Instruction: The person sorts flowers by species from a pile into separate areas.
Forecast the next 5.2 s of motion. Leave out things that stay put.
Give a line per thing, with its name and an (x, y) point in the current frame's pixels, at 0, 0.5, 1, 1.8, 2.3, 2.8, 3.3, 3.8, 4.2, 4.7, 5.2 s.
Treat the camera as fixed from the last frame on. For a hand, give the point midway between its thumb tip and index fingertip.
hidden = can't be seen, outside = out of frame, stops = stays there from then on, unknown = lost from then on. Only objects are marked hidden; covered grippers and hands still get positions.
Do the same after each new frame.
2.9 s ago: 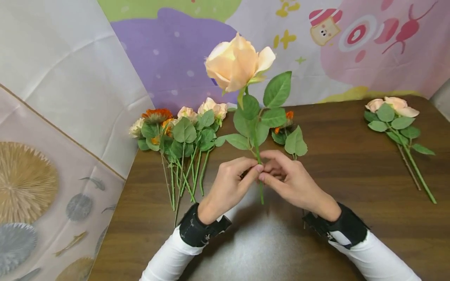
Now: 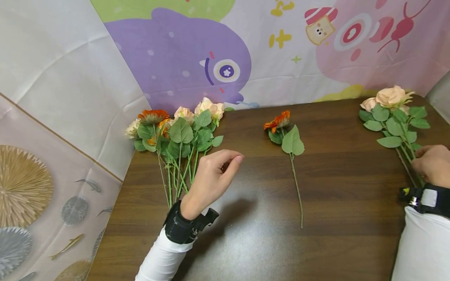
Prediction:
peach rose: (197, 140) (197, 140) (197, 140) (197, 140) (197, 140) (197, 140) (196, 140) (196, 138) (197, 131) (193, 120) (191, 108)
left hand: (238, 158) (238, 157) (236, 156) (182, 134) (173, 153) (182, 164) (186, 167) (187, 166) (185, 159) (190, 149) (197, 141)

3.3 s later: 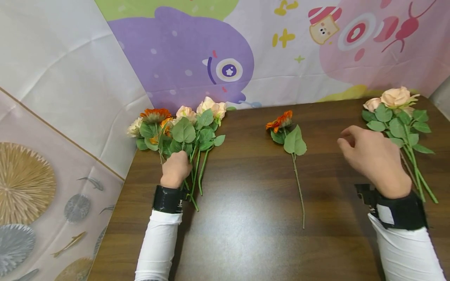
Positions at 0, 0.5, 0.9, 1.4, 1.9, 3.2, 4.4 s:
peach rose: (198, 139) (198, 138) (199, 130) (196, 120) (194, 108) (269, 129) (388, 92)
left hand: (188, 166) (189, 165) (187, 159) (192, 149) (199, 140) (261, 174) (254, 169)
right hand: (332, 138) (330, 140) (329, 141) (328, 141) (321, 142) (261, 168) (371, 125)

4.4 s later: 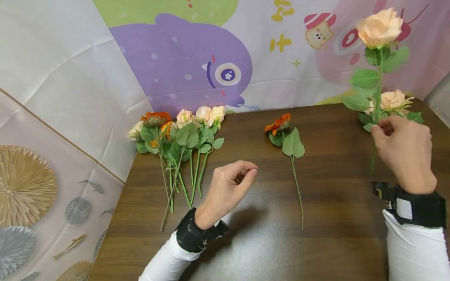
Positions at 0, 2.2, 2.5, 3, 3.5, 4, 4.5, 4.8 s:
peach rose: (378, 94) (379, 139) stops
cream sunflower: (182, 154) (182, 154) (182, 154) (182, 154) (182, 154) (183, 154) (181, 143) (180, 135)
left hand: (252, 170) (253, 172) (245, 165) (171, 137) (173, 170) (177, 176) (175, 163) (182, 153)
right hand: (367, 127) (391, 162) (383, 150) (369, 134) (353, 133) (347, 134) (342, 135) (336, 136)

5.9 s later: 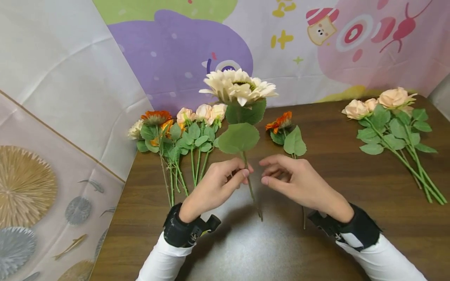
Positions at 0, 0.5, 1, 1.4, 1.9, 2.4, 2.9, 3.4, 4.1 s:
cream sunflower: (243, 150) (248, 154) (254, 152) (263, 156) (268, 158) (267, 163) stops
left hand: (245, 172) (252, 176) (249, 170) (248, 171) (250, 172) (250, 173) (251, 175) (244, 171) (204, 172)
right hand: (257, 172) (249, 176) (257, 175) (265, 174) (268, 174) (266, 179) (264, 182) stops

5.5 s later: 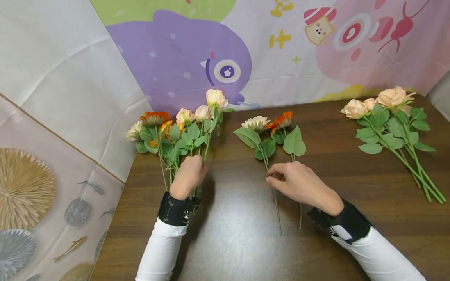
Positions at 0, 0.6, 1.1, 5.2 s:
pale peach rose: (209, 138) (222, 125) (251, 125) (383, 137)
left hand: (202, 167) (214, 159) (239, 169) (231, 161)
right hand: (263, 178) (262, 176) (256, 166) (386, 142)

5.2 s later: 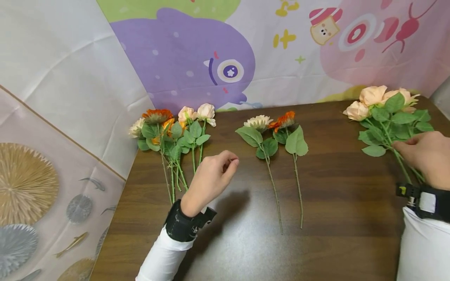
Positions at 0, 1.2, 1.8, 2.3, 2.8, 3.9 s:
pale peach rose: (389, 138) (383, 126) stops
peach rose: (193, 142) (193, 142) (192, 127) (185, 111) (223, 121) (297, 115)
left hand: (234, 160) (191, 164) (189, 155) (193, 144) (227, 158) (257, 175)
right hand: (390, 144) (361, 133) (351, 135) (336, 137) (276, 160) (283, 152)

